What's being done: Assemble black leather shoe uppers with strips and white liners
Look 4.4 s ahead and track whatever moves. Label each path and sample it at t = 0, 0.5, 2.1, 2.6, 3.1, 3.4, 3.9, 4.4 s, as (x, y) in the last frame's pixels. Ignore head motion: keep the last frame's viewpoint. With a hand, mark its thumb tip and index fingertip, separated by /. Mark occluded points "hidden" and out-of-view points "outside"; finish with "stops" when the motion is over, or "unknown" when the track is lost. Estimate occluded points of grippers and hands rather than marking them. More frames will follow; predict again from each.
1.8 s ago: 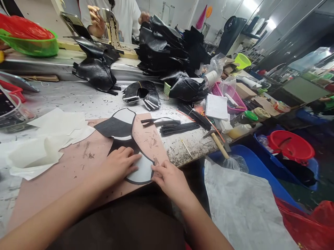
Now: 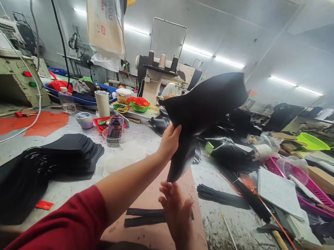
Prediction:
black leather shoe upper with white liner: (196, 115) (164, 160) (166, 191) (165, 190) stops
black zipper strip: (151, 212) (151, 212) (151, 212) (151, 212) (151, 216) (158, 216) (161, 216) (161, 216)
black zipper strip: (150, 221) (150, 221) (150, 221) (144, 218) (152, 215) (152, 215) (152, 215) hidden
left hand: (180, 125)/(182, 123) (158, 167)/(156, 163) (135, 233)/(140, 223) (135, 236)/(141, 226) (140, 240)/(142, 228) (142, 249)/(154, 222) (149, 247)/(151, 213) (157, 248)/(156, 216)
right hand: (189, 194)/(170, 182) (180, 170)/(170, 175) (156, 212)/(156, 206) unknown

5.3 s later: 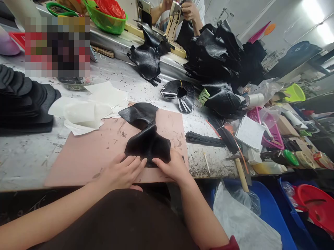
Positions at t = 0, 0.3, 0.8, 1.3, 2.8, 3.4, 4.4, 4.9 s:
black leather shoe upper with white liner: (146, 136) (146, 135) (146, 135) (143, 138) (141, 141) stops
black zipper strip: (150, 164) (151, 163) (155, 162) (133, 158) (126, 159) (125, 153) (121, 152) (121, 152)
black zipper strip: hidden hidden hidden (123, 157) (114, 161) (115, 156) (113, 155) (112, 154)
left hand: (143, 184)/(144, 162) (143, 181)/(146, 163) (147, 182)/(150, 160) (140, 160)/(137, 156) (143, 165)/(138, 175) (150, 167)/(144, 173) (153, 175)/(147, 179) (153, 177)/(149, 171)
right hand: (155, 158)/(156, 150) (155, 154)/(157, 149) (158, 154)/(162, 149) (150, 167)/(153, 157) (148, 171)/(147, 163) (155, 173)/(154, 172) (154, 172)/(155, 170) (155, 173)/(157, 173)

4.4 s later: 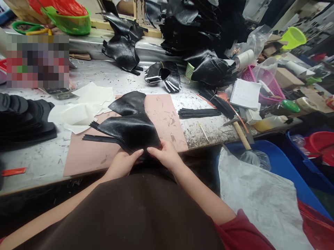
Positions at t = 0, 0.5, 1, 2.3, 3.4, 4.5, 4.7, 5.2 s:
black leather shoe upper with white liner: (130, 125) (130, 126) (129, 126) (138, 121) stops
black zipper strip: (115, 138) (115, 138) (113, 137) (145, 141) stops
black zipper strip: (105, 140) (104, 139) (104, 139) (147, 145) (145, 147) (146, 146) (145, 147) (140, 151)
thin white marking pen: (204, 132) (204, 132) (204, 132) hidden (170, 144) (170, 142) (170, 141) (192, 127)
left hand: (147, 151)/(143, 156) (148, 152)/(144, 150) (150, 153)/(145, 154) (150, 164)/(153, 163) (149, 161)/(151, 164) (149, 160)/(148, 162) (149, 160)/(149, 162) (155, 161)/(155, 161)
right hand: (147, 148)/(149, 147) (148, 148)/(151, 148) (147, 149)/(150, 150) (191, 129)/(193, 124) (165, 143)/(162, 148) (166, 143)/(164, 147) (165, 143)/(163, 148) (192, 132)/(192, 132)

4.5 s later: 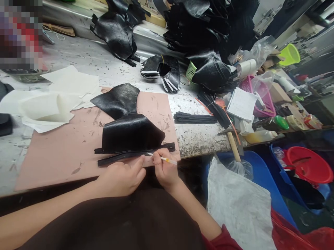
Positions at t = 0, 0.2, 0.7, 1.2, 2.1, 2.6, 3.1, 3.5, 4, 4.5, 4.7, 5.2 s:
black leather shoe upper with white liner: (127, 124) (127, 124) (127, 124) (127, 124) (122, 139) (91, 135) (123, 142) (117, 146) (101, 177) (102, 189) (105, 186) (110, 190)
black zipper strip: (133, 149) (133, 149) (133, 149) (133, 149) (136, 167) (116, 166) (99, 165) (87, 174) hidden hidden hidden hidden
black zipper strip: (133, 155) (132, 155) (124, 161) (135, 162) (188, 148) (71, 162) outside outside (75, 115) (88, 135) (93, 134) (95, 133)
thin white marking pen: (162, 158) (162, 158) (189, 138) (186, 145) stops
left hand: (135, 173)/(134, 173) (135, 172)/(135, 172) (142, 174)/(142, 174) (111, 165)/(108, 169) (113, 170)/(117, 159) (42, 167)/(70, 154) unknown
right hand: (157, 154)/(154, 158) (156, 155)/(153, 159) (187, 143)/(187, 141) (155, 162)/(149, 158) (201, 140)/(203, 143) (98, 151)/(96, 157) (94, 106)/(85, 101) (86, 103)/(90, 111) (62, 162)/(59, 166) (89, 172)/(92, 173) (92, 167)/(99, 170) (94, 164)/(100, 169)

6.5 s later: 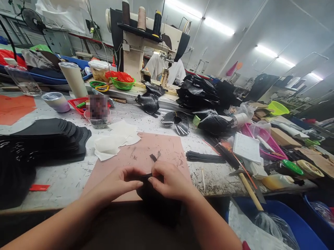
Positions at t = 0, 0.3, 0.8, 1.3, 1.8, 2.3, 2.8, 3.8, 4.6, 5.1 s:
black zipper strip: (153, 159) (154, 154) (161, 159) (152, 179) (158, 178) (162, 175) (160, 177) (157, 175) stops
left hand: (143, 184)/(146, 179) (147, 182)/(143, 184) (143, 186)/(146, 186) (143, 184)/(149, 188) (153, 184)/(150, 187) (161, 181)/(154, 184) (156, 187)/(151, 186) (155, 182)/(153, 185) (155, 182)/(154, 184) (159, 178)/(155, 181)
right hand: (152, 180)/(156, 181) (152, 181)/(155, 186) (152, 181)/(155, 185) (156, 181)/(156, 183) (164, 179)/(162, 180) (167, 179)/(170, 184) (162, 182)/(164, 185) (160, 177)/(163, 182) (160, 177)/(166, 182) (162, 170)/(168, 177)

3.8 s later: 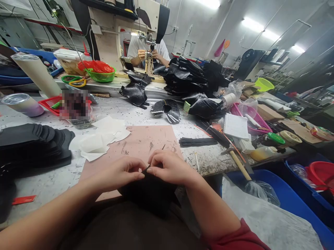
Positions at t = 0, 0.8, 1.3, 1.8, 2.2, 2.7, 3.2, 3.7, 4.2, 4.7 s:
black leather shoe upper with white liner: (148, 192) (148, 192) (148, 190) (144, 192) (144, 192) (145, 192) (143, 190) stops
black zipper strip: (147, 168) (148, 165) (149, 167) (150, 167) (152, 166) (153, 164) (154, 163) (154, 164) (154, 160) (153, 157)
left hand: (145, 175)/(144, 178) (145, 176)/(145, 178) (148, 171)/(146, 174) (148, 172)/(149, 173) (150, 173)/(152, 170) (151, 171)/(151, 170) (155, 166)/(151, 171) (154, 169)/(153, 170) (153, 164)/(150, 168) (150, 167)/(150, 171)
right hand: (149, 170)/(153, 174) (149, 170)/(156, 174) (152, 163)/(158, 168) (156, 170)/(159, 171) (157, 172)/(160, 172) (158, 168)/(161, 170) (158, 167)/(160, 167) (160, 167)/(163, 168) (157, 163)/(158, 167) (157, 166)/(161, 169)

